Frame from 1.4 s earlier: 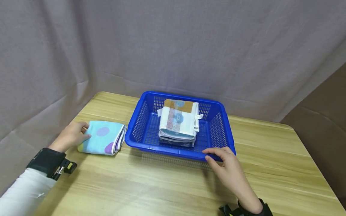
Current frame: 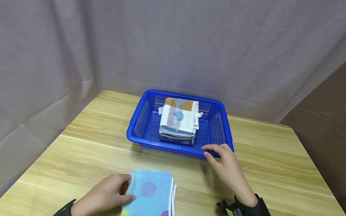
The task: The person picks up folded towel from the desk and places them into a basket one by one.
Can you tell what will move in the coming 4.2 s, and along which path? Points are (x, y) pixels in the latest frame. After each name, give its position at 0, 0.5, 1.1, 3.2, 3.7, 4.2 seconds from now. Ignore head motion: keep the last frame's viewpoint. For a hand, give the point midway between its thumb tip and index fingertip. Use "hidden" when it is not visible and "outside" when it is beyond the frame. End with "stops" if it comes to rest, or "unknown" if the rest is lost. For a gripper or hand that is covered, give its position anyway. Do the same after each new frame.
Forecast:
light blue polka-dot towel: (149, 197) (165, 204) (173, 206) (170, 203) (171, 205) (175, 201)
left hand: (138, 193) (154, 201) (160, 199) (159, 196) (160, 193) (162, 187)

